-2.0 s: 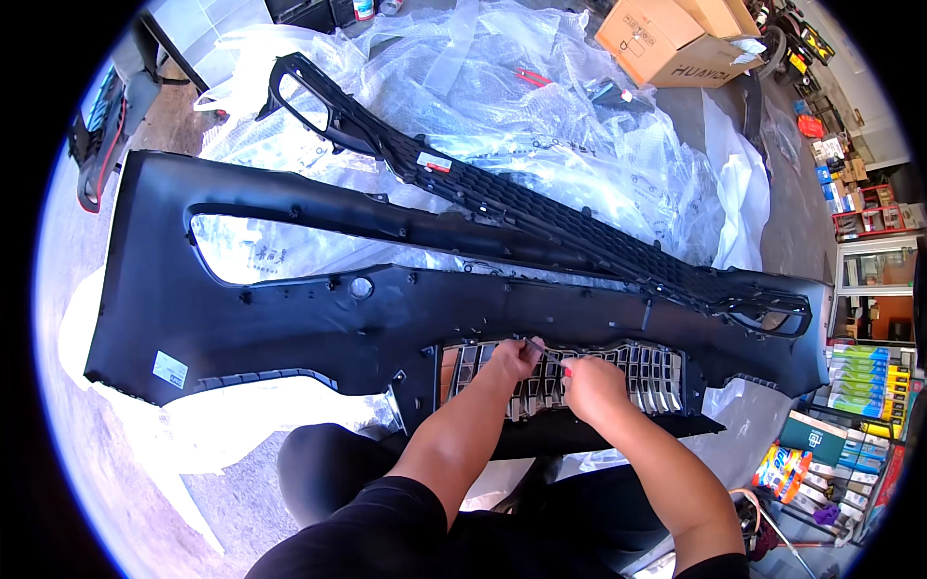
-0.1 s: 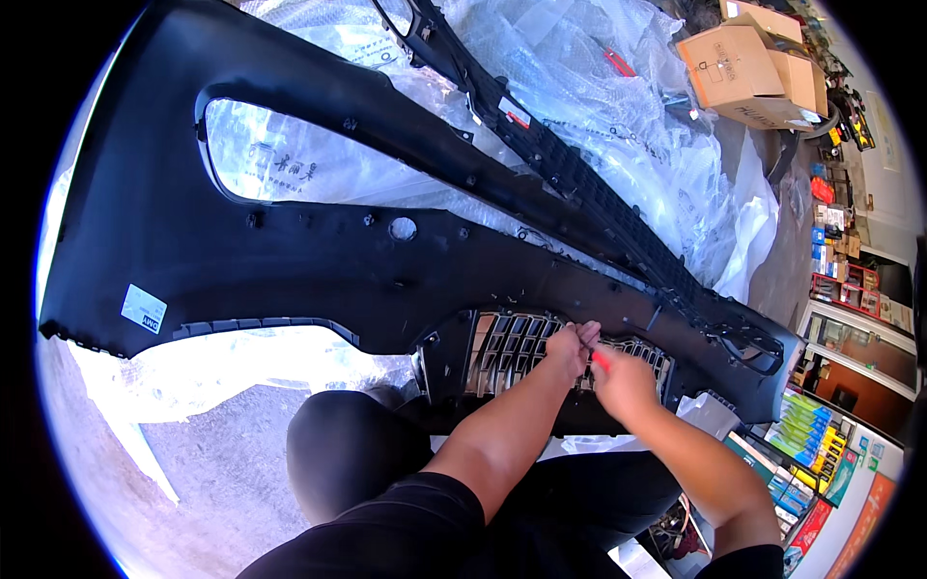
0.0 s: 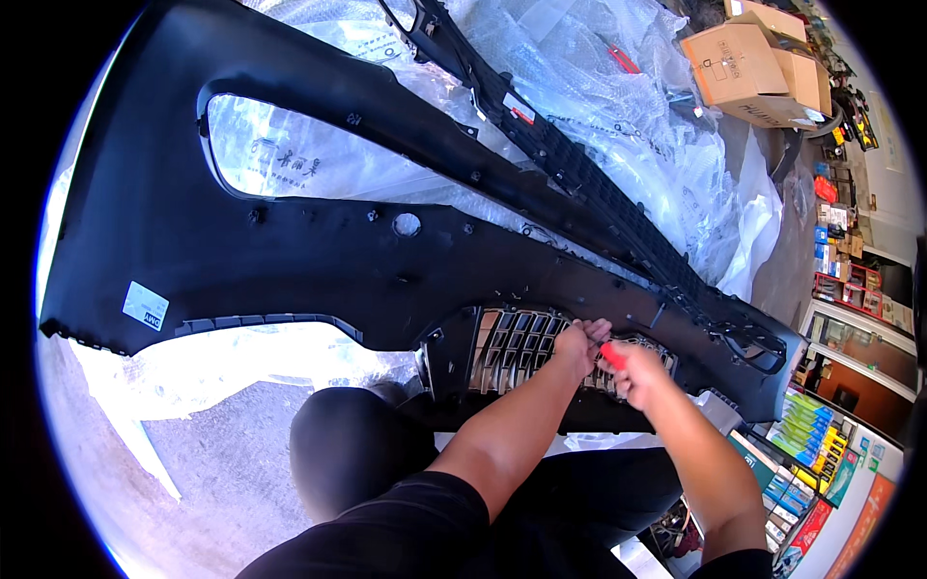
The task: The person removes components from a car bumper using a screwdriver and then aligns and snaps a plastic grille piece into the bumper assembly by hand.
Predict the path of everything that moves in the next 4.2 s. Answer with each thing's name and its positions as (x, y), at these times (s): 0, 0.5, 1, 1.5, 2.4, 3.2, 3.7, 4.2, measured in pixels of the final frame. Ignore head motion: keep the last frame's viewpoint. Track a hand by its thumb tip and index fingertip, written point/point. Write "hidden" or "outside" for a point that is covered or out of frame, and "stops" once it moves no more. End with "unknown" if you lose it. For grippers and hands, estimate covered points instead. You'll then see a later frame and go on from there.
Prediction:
right hand: (601, 351)/(600, 343) (607, 362)/(607, 346) (599, 357)/(599, 339) (597, 346)/(591, 344) (594, 362)/(600, 354) (595, 354)/(591, 346) (595, 373)/(594, 356) (596, 348)/(590, 348)

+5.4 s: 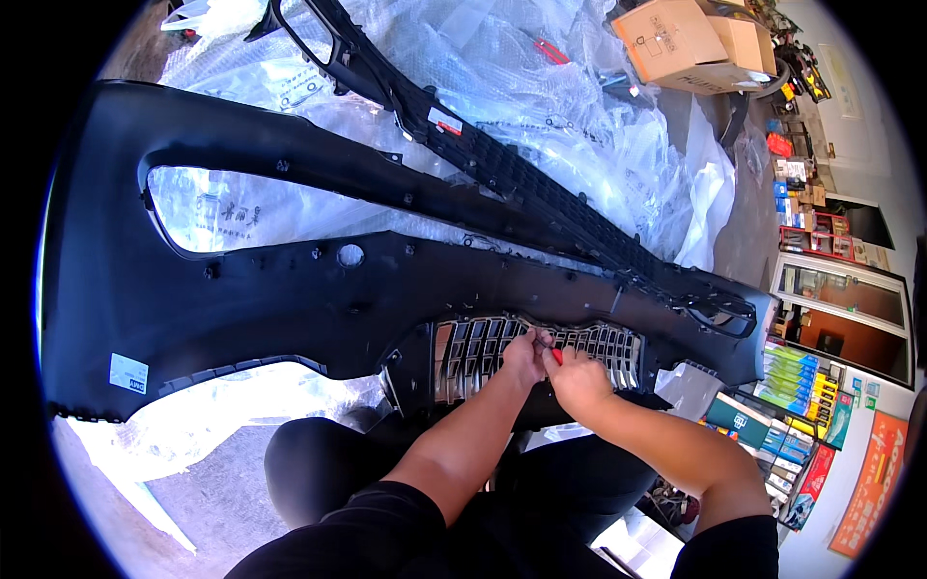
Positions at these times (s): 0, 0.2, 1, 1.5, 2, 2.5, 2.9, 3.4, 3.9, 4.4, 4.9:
red-handled screwdriver: (556, 355) (556, 359) (549, 360) (553, 352) (577, 394) (587, 398) (587, 401) (583, 393) (531, 382) (528, 377) (527, 371)
left hand: (533, 330)/(541, 331) (530, 333)/(540, 335) (526, 329)/(537, 332) (522, 324)/(527, 334) (467, 294)/(466, 296) (480, 286)/(476, 282) (498, 289)/(491, 285) (512, 296)/(509, 292) (458, 316)/(468, 312) stops
right hand: (559, 373)/(552, 352) (559, 376)/(550, 355) (552, 363)/(550, 353) (552, 354)/(551, 349) (580, 412)/(582, 397) (589, 411)/(591, 398) (591, 416)/(593, 403) (586, 407)/(586, 394) (541, 397)/(539, 381) (541, 394)/(538, 377) (539, 388)/(536, 372)

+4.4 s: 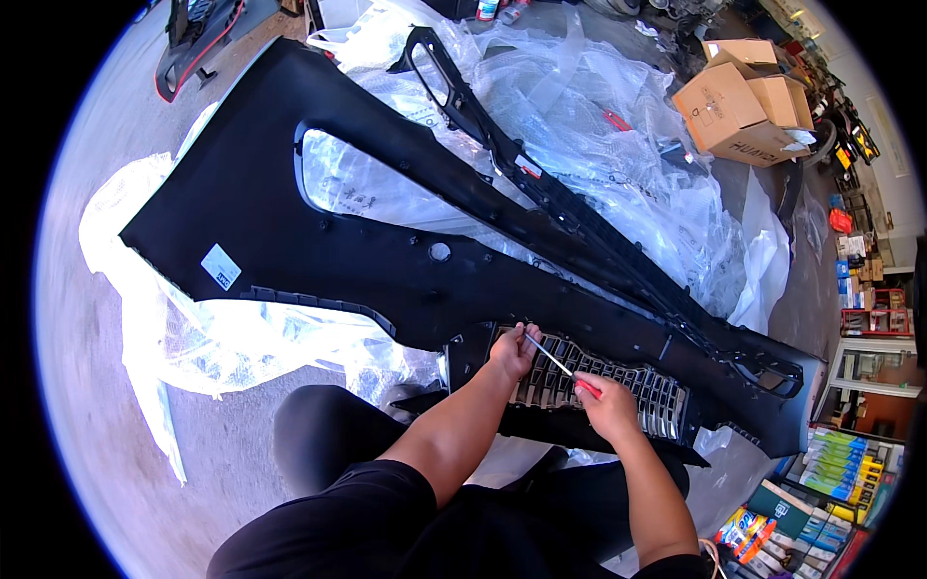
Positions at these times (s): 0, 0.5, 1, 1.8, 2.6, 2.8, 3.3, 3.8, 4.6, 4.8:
red-handled screwdriver: (569, 373) (569, 369) (544, 364) (533, 340) (529, 335) (533, 342) (525, 360) (569, 361) (581, 363) (578, 364)
left hand: (519, 326)/(524, 324) (518, 327)/(525, 325) (499, 330)/(507, 327) (495, 331)/(501, 327) (493, 337)/(496, 338) (487, 331)/(482, 326) (471, 322)/(470, 322) (468, 322)/(463, 317) stops
right hand: (579, 391)/(579, 376) (578, 385)/(577, 372) (553, 378)/(550, 364) (535, 347)/(533, 341) (532, 340)/(530, 335) (536, 349)/(533, 344) (532, 367)/(529, 366) (574, 374)/(569, 367) (584, 376)/(580, 370) (581, 377)/(579, 369)

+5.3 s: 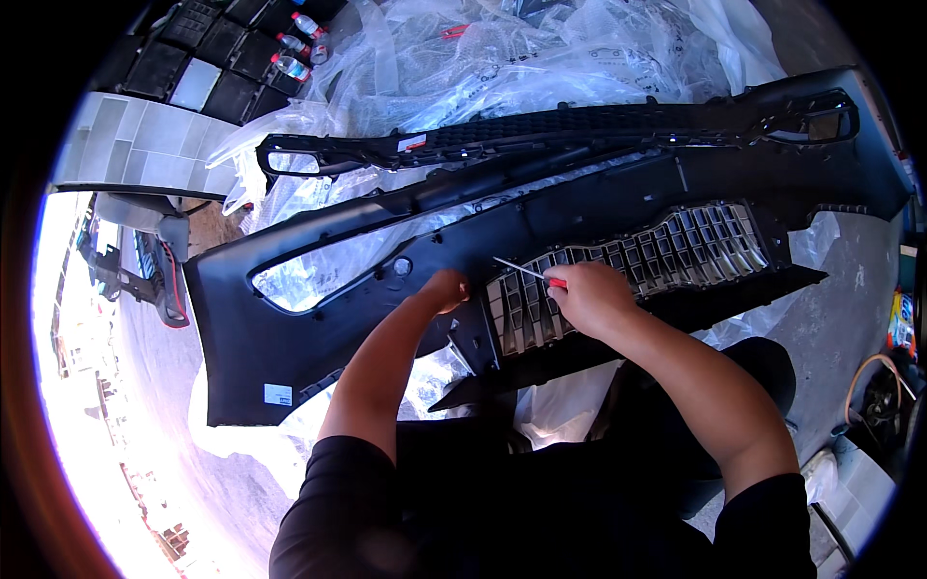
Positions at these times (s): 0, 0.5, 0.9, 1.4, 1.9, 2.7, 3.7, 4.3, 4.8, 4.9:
red-handled screwdriver: (545, 278) (544, 276) (541, 277) (541, 276) (540, 278) (541, 278) (529, 300) (496, 308) (475, 307) (482, 304)
left hand: (464, 298)/(466, 296) (464, 294)/(466, 293) (466, 297)/(466, 290) (469, 296)/(467, 289) (466, 296)/(463, 289) (466, 296)/(461, 286) (475, 296)/(473, 290) (480, 293)/(484, 290) (485, 295)/(482, 295) (493, 290)/(489, 292)
right hand: (554, 291)/(552, 282) (554, 286)/(552, 280) (552, 288)/(551, 280) (549, 290)/(548, 278) (549, 289)/(548, 283) (551, 289)/(549, 281) (541, 310)/(540, 298) (514, 317)/(509, 308) (492, 313)/(486, 304) (499, 309)/(493, 300)

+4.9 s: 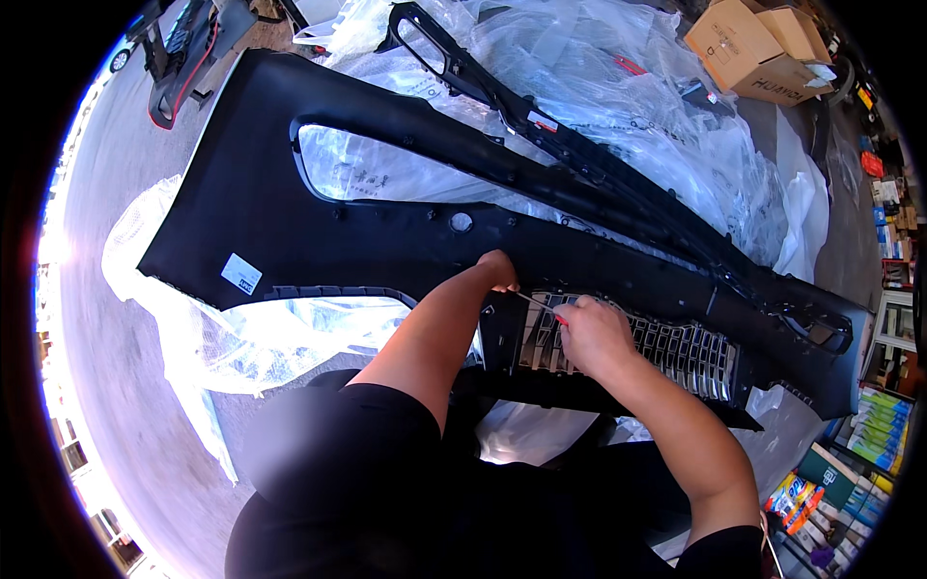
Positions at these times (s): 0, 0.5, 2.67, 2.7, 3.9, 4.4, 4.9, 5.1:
red-handled screwdriver: (553, 314) (557, 312) (532, 301) (531, 299) (535, 305) (545, 299) (531, 303) (537, 300)
left hand: (510, 292)/(504, 290) (518, 292)/(513, 290) (479, 312)/(468, 332) (475, 312)/(466, 330) (505, 319)/(509, 317) stops
right hand: (571, 329)/(565, 316) (574, 328)/(569, 315) (552, 323)/(550, 312) (553, 323)/(550, 311) (548, 325)/(553, 317) (545, 303)/(557, 296) (542, 320)/(542, 308) (537, 305)/(540, 292)

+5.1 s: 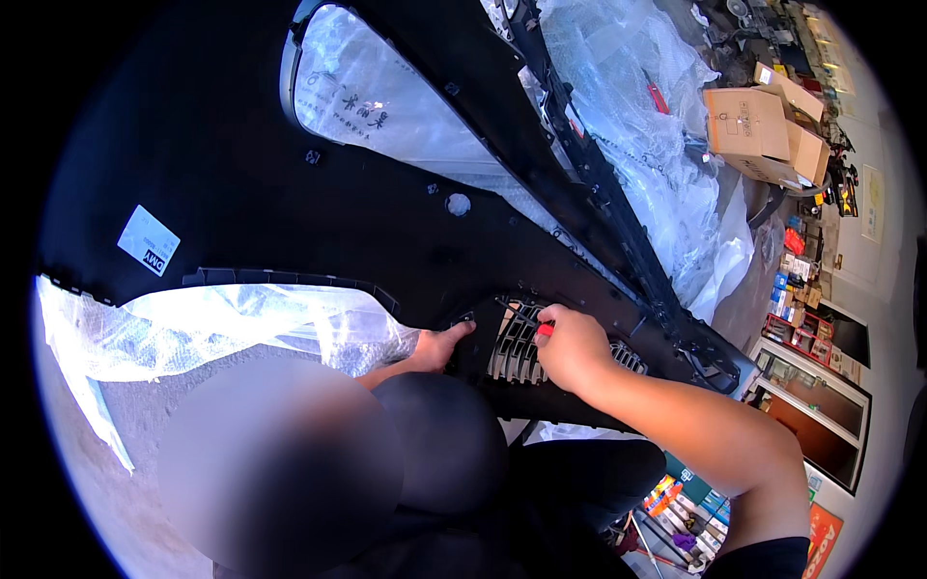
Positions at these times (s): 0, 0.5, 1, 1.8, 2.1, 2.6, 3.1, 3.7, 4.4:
red-handled screwdriver: (543, 330) (538, 336) (535, 338) (524, 334) (536, 313) (535, 343) (533, 319) (527, 317) (530, 334)
right hand: (544, 338)/(545, 321) (541, 347)/(538, 334) (543, 357)/(544, 345) (539, 355)/(538, 339) (545, 349)/(545, 337) (543, 364)/(541, 342) (546, 351)/(536, 336) (542, 354)/(544, 335) (537, 358)/(534, 346)

